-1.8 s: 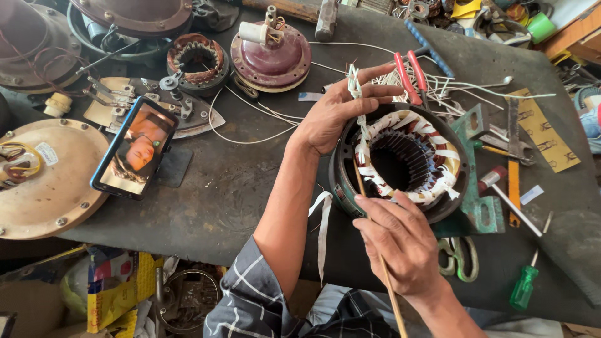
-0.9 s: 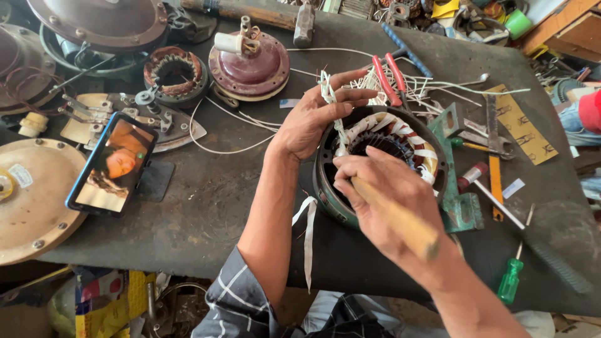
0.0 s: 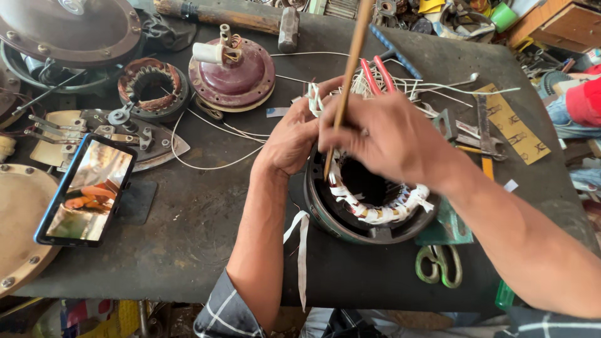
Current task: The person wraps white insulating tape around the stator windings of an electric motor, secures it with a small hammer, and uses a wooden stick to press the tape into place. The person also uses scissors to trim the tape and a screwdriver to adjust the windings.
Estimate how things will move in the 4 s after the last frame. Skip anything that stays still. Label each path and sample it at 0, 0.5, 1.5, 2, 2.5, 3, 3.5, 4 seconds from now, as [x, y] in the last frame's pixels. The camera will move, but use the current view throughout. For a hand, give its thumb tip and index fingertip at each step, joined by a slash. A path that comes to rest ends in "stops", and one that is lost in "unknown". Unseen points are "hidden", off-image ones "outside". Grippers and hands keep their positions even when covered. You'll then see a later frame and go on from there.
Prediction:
long flat wooden stick: [347, 83] [370, 81] [400, 49] [377, 57] [405, 73] [498, 98] [490, 93] [497, 94]
left hand: [338, 120]/[347, 80] [329, 133]/[354, 70] [285, 81]/[342, 66] [286, 82]/[342, 68] [298, 89]/[341, 71] [310, 93]/[363, 92] [296, 87]/[358, 97] [293, 90]/[351, 91]
right hand: [321, 137]/[327, 129] [330, 151]/[335, 147] outside [365, 68]/[368, 70] [395, 74]/[398, 79] [489, 94]/[483, 97] [477, 99]/[467, 98] [452, 103]/[443, 104]

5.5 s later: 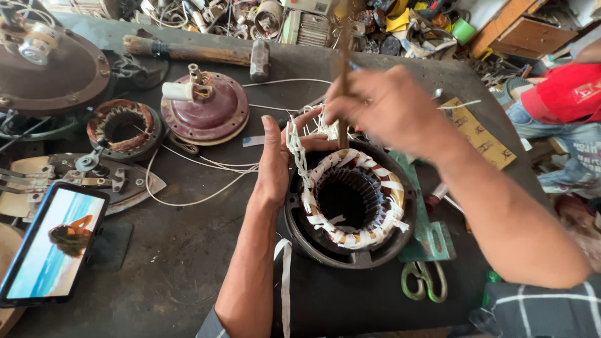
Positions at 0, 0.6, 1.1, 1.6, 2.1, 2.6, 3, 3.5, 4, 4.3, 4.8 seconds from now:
long flat wooden stick: [343, 70] [450, 122] [434, 101] [393, 88] [349, 76] [286, 46] [590, 198] [480, 287] [392, 305] [447, 258] [421, 109]
left hand: [264, 120]/[319, 113] [281, 118]/[331, 109] [265, 112]/[326, 109] [252, 108]/[318, 108] [247, 104]/[305, 110] [241, 109]/[303, 111] [246, 109]/[308, 113] [254, 114]/[305, 113] [251, 115]/[306, 114] [250, 111]/[307, 113] [249, 108]/[310, 112]
right hand: [331, 107]/[334, 111] [424, 122]/[415, 125] [416, 102]/[407, 107] [393, 80]/[381, 87] [342, 82]/[329, 83] [302, 41]/[286, 14] [521, 172]/[547, 172] [415, 244]/[453, 263] [367, 269]/[377, 278] [408, 223]/[420, 232] [400, 136]/[411, 129]

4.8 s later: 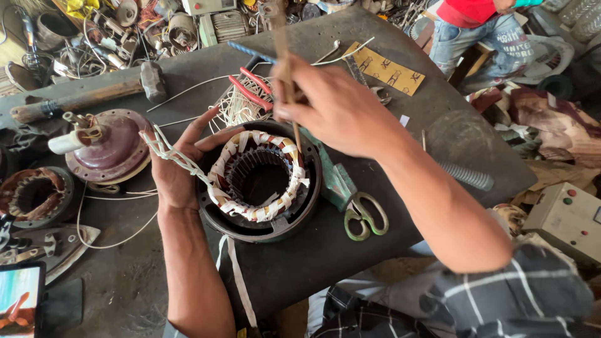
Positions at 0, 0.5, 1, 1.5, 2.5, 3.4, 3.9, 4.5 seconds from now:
long flat wooden stick: [286, 70] [264, 74] [253, 86] [348, 109] [347, 244] [366, 133] stops
right hand: [278, 103]/[285, 93] [265, 85]/[261, 75] [256, 97]/[252, 89] [316, 139]/[320, 122] [329, 217]/[339, 229] [287, 97]/[250, 80] [238, 139]/[206, 61] [282, 109]/[267, 113]

